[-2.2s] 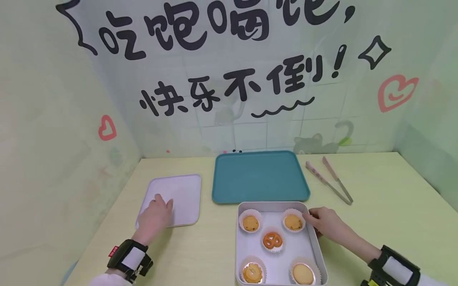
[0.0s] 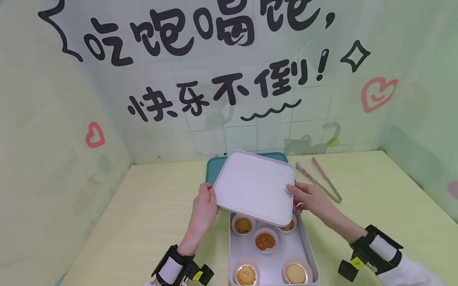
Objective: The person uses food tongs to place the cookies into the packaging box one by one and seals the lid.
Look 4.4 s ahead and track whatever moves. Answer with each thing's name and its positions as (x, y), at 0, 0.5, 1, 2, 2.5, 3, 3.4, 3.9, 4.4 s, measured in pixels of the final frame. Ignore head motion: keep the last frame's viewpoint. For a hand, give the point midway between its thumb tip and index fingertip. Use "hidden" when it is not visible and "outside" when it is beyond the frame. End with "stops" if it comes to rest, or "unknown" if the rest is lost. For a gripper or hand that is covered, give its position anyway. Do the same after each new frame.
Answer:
white square box lid: (255, 187) (269, 181) (267, 189) (270, 235) (268, 241) stops
left hand: (211, 186) (228, 190) (225, 178) (233, 213) (232, 220) stops
right hand: (283, 190) (295, 179) (295, 185) (288, 219) (288, 224) stops

